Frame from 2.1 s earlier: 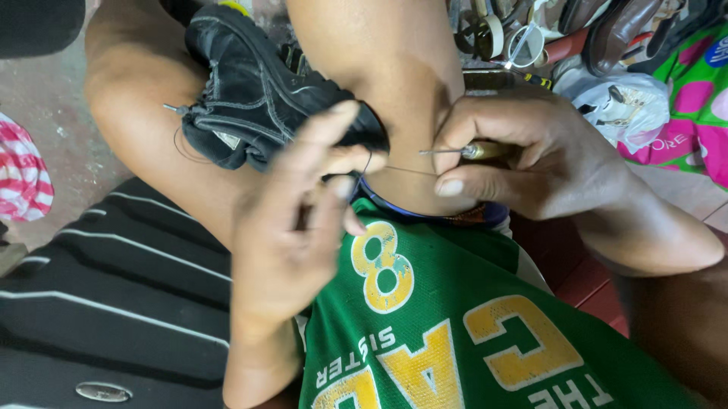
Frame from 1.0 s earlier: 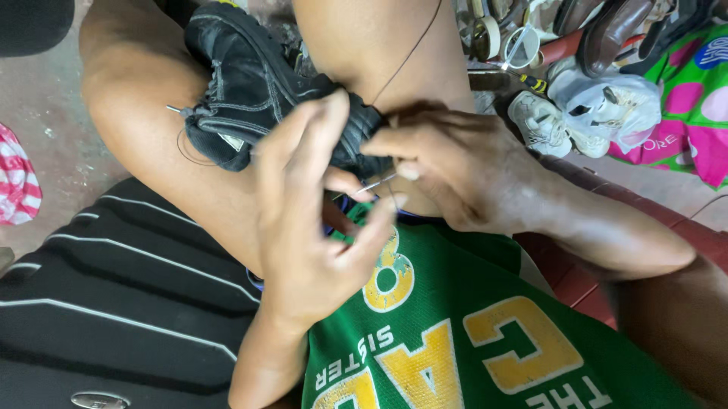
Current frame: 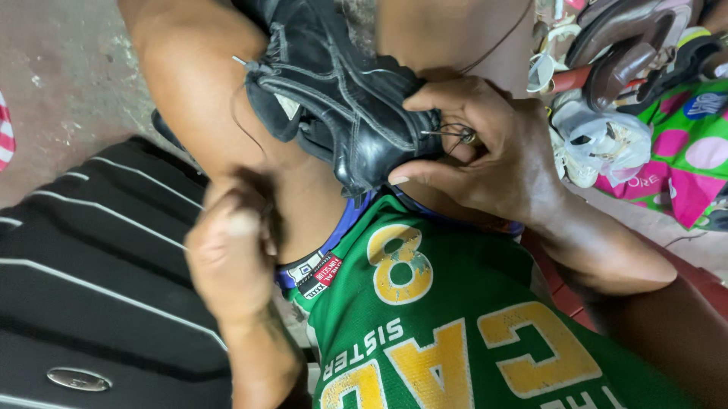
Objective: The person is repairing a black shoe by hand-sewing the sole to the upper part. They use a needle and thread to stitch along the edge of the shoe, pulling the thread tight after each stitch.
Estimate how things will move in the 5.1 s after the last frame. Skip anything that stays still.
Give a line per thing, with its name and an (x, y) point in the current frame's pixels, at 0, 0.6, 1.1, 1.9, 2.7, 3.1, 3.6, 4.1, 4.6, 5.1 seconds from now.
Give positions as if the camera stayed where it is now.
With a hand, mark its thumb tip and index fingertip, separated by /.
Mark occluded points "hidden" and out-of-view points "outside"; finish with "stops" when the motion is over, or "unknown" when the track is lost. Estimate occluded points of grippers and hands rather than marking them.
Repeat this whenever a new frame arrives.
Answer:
black leather shoe: (339, 97) (323, 92) (322, 99) (356, 99) (352, 96) (340, 101) (336, 94) (337, 92) (344, 90) (343, 91)
stitching awl with hooked needle: (464, 134) (441, 142) (441, 138) (465, 178) (451, 182) stops
dark sewing thread: (245, 131) (211, 164) (191, 161) (153, 75) (218, 130) (196, 132) (251, 162) (264, 153) (242, 89) (244, 105)
left hand: (253, 203)/(253, 238) (244, 227)/(200, 259) (129, 198)/(129, 231) (121, 129)/(104, 133) (121, 146)/(135, 174) (155, 113)/(97, 67) (243, 100)/(236, 119) (217, 101)/(215, 116) (254, 101)/(236, 72) (230, 68)/(224, 57)
right hand: (395, 177)/(418, 102) (379, 179)/(398, 115) (378, 177)/(395, 115) (414, 200)/(443, 148) (406, 201)/(431, 145) (401, 203)/(425, 151) (400, 202)/(422, 149) (401, 205)/(424, 149) stops

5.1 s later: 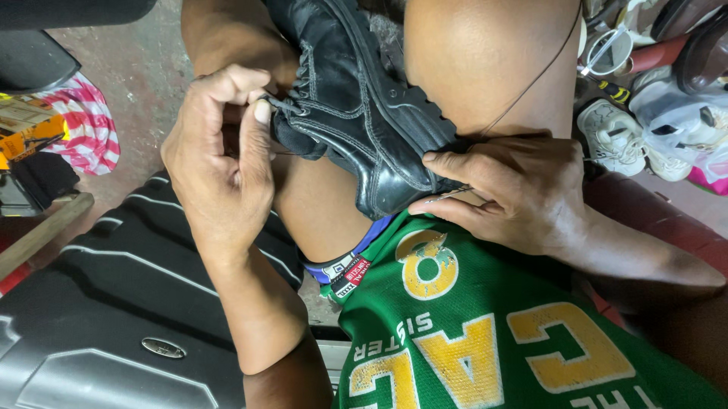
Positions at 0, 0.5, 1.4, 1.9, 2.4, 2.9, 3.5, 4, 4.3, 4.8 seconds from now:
black leather shoe: (358, 108) (363, 107) (362, 112) (355, 110) (348, 112) (358, 108) (417, 93) (458, 76) (460, 84) (454, 82)
stitching awl with hooked needle: (460, 191) (462, 188) (463, 191) (458, 189) (472, 173) (501, 144) (567, 141) (601, 140) (601, 148) (601, 151)
dark sewing thread: (271, 125) (243, 121) (239, 132) (266, 109) (297, 176) (283, 189) (258, 177) (344, 83) (364, 55) (362, 73)
left hand: (259, 94)/(254, 86) (216, 105)/(209, 105) (184, 48)/(185, 68) (338, 176)/(347, 163) (253, 178)/(250, 216) (354, 184)/(350, 161) (195, 186)/(211, 210) (409, 98)/(342, 71) (397, 81)/(366, 56) (346, 85)/(346, 84)
right hand: (418, 215)/(437, 160) (421, 212)/(440, 159) (421, 214)/(440, 161) (409, 211)/(429, 158) (411, 196)/(428, 144) (437, 172)/(456, 115) (494, 166)/(526, 113) (525, 168)/(564, 116) (527, 173)/(564, 120) (526, 176)/(562, 119)

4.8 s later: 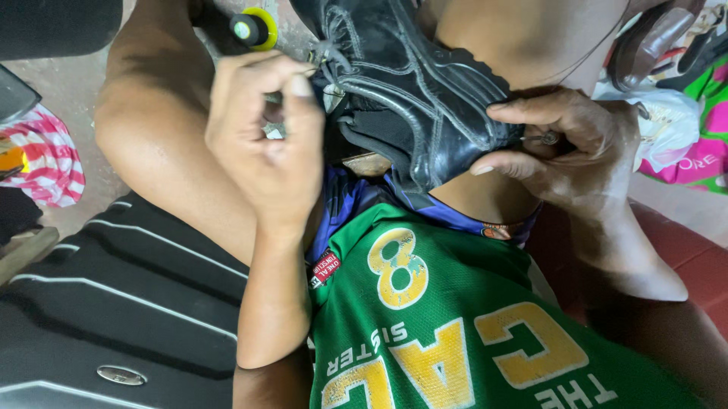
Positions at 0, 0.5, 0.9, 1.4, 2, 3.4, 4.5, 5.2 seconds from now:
black leather shoe: (407, 80) (388, 88) (352, 102) (323, 103) (312, 100) (300, 102) (286, 96) (294, 104)
stitching awl with hooked needle: (546, 137) (529, 142) (489, 152) (447, 155) (429, 152) (444, 162) (363, 120) (388, 143)
dark sewing thread: (313, 70) (245, 174) (235, 191) (234, 193) (244, 157) (228, 178) (234, 192) (237, 184)
left hand: (298, 83)/(298, 82) (50, 227)/(69, 220) (147, 216)/(145, 216) (343, 168)/(340, 157) (240, 187)/(230, 206) (325, 167)/(288, 188) (354, 179)/(352, 165) (340, 164)/(340, 136)
right hand: (482, 165)/(510, 110) (458, 169)/(485, 117) (424, 178)/(443, 124) (391, 185)/(401, 133) (369, 183)/(379, 130) (424, 177)/(436, 162) (324, 125)/(363, 135) (624, 42)/(604, 48)

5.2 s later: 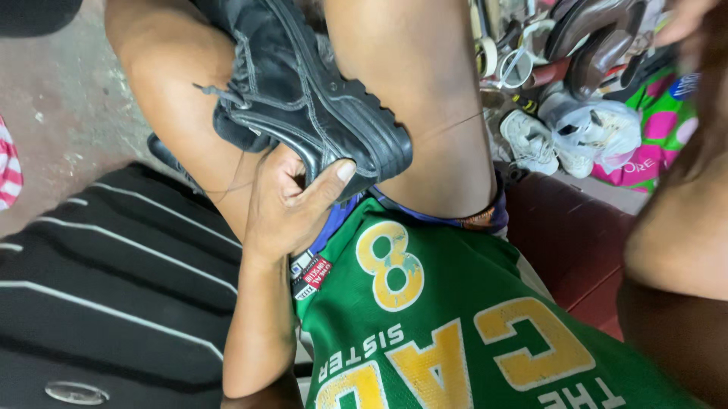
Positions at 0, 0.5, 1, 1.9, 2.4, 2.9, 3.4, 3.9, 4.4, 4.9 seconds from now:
black leather shoe: (301, 100) (310, 100) (308, 101) (300, 109) (310, 108) (314, 107) (315, 103) (318, 105) (320, 109) (307, 102)
stitching awl with hooked needle: (406, 146) (419, 162) (413, 165) (403, 159) (398, 156) (409, 152) (405, 150) (413, 149) (420, 148) (402, 144)
dark sewing thread: (233, 184) (234, 186) (233, 189) (236, 188) (226, 184) (287, 166) (225, 187) (238, 189) (227, 192) (215, 187)
left hand: (348, 165)/(348, 136) (354, 164)/(355, 141) (355, 164)/(354, 142) (339, 169)/(326, 165) (265, 219)/(256, 196) (265, 183)/(280, 187) (347, 161)/(361, 160) (342, 166)/(357, 167) (348, 160)/(359, 163) (345, 152)/(355, 151)
right hand: (629, 59)/(611, 63) (442, 168)/(423, 155) (435, 168)/(406, 150) (400, 175)/(404, 165) (409, 158)/(426, 152) (423, 156)/(427, 152) (420, 159)/(434, 154) (438, 167)/(427, 146) (416, 172)/(467, 144) (409, 150)/(435, 124)

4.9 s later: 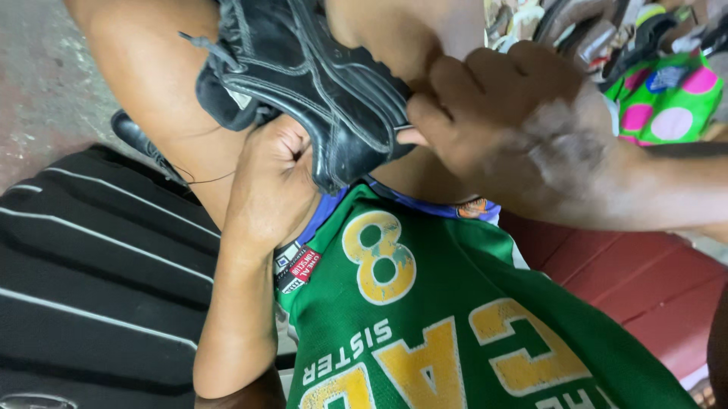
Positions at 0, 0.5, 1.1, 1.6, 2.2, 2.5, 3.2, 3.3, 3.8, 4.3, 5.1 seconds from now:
black leather shoe: (301, 80) (311, 82) (309, 89) (313, 90) (327, 77) (329, 72) (325, 78) (327, 78) (332, 75) (309, 78) (329, 80)
stitching awl with hooked needle: (407, 127) (406, 128) (437, 122) (458, 134) hidden hidden hidden hidden hidden hidden (503, 79)
dark sewing thread: (199, 176) (184, 167) (198, 175) (427, 131) (245, 175) (244, 174) (242, 175) (244, 174) (226, 145) (251, 176) (247, 175)
left hand: (343, 137)/(353, 136) (338, 135)/(350, 135) (342, 138)/(353, 137) (297, 170)/(289, 162) (404, 136)/(407, 130) (375, 167)/(392, 117) (419, 141)/(417, 128) (406, 143)/(407, 134) (348, 140)/(334, 123) (421, 194)/(410, 78) (444, 185)/(391, 53)
right hand: (414, 134)/(444, 105) (448, 134)/(450, 127) (438, 148)/(456, 98) (495, 133)/(516, 120) (431, 169)/(454, 137) (434, 172)/(452, 135) (435, 153)/(445, 131) (433, 152)/(445, 130) (435, 167)/(437, 113) (434, 177)/(446, 164) (484, 90)/(483, 65)

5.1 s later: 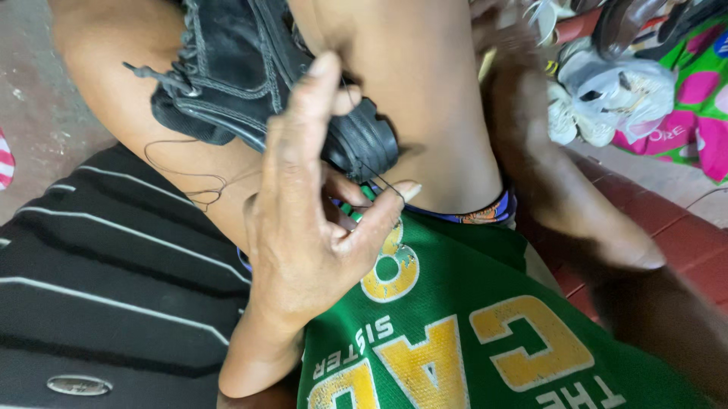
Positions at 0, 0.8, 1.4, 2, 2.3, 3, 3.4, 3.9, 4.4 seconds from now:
black leather shoe: (264, 89) (269, 105) (269, 99) (268, 97) (280, 100) (285, 95) (284, 95) (284, 95) (275, 107)
stitching awl with hooked needle: (487, 62) (447, 135) (405, 143) (396, 137) (452, 140) (406, 128) (369, 88) (333, 39) (406, 69)
dark sewing thread: (216, 182) (172, 156) (171, 157) (173, 177) (177, 181) (179, 172) (176, 176) (180, 180) (181, 181)
left hand: (406, 183)/(314, 58) (238, 190)/(236, 173) (269, 181)/(239, 232) (277, 168)/(269, 150) (319, 168)/(297, 170) (314, 169)/(287, 180) (313, 174)/(309, 160) (305, 163)/(307, 156) (321, 216)/(279, 225)
right hand: (467, 76)/(465, 49) (438, 162)/(420, 89) (349, 186)/(353, 115) (350, 178)/(337, 110) (450, 161)/(410, 94) (403, 129)/(403, 111) (393, 91)/(378, 69) (374, 60)/(332, 37) (375, 80)/(341, 55)

